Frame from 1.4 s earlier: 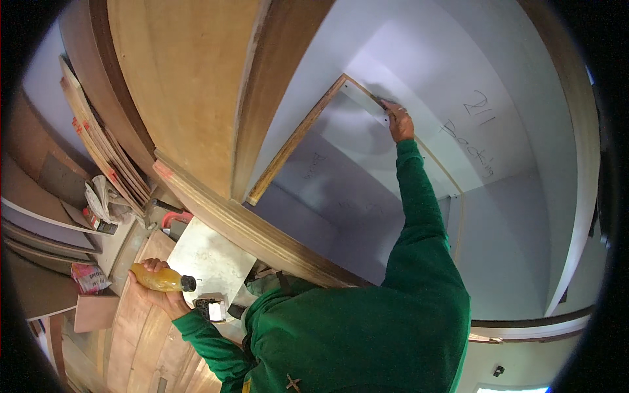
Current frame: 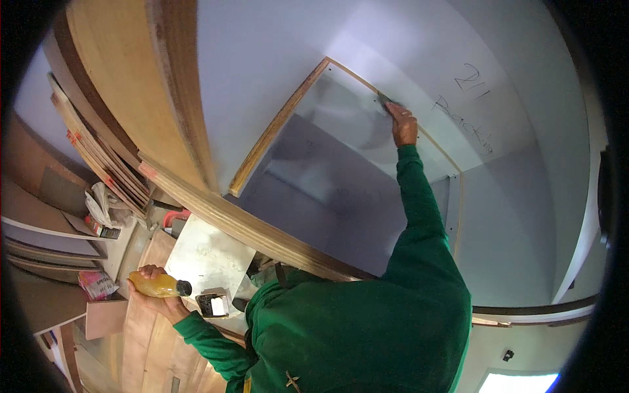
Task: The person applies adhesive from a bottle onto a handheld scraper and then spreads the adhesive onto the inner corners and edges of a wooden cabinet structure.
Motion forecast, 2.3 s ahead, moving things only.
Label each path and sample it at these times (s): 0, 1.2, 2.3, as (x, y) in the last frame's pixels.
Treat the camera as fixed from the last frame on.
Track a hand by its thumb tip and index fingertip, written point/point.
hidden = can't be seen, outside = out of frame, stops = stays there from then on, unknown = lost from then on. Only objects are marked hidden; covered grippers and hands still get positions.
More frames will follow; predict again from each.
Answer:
yellow adhesive bottle with black cap: (158, 285) (166, 288) (167, 274)
small flat scraper: (386, 102) (399, 100) (409, 116)
left hand: (128, 280)/(139, 272) (135, 281)/(146, 274) (134, 266)/(146, 259)
right hand: (394, 113)/(387, 103) (403, 108)/(399, 99) (411, 124)/(405, 114)

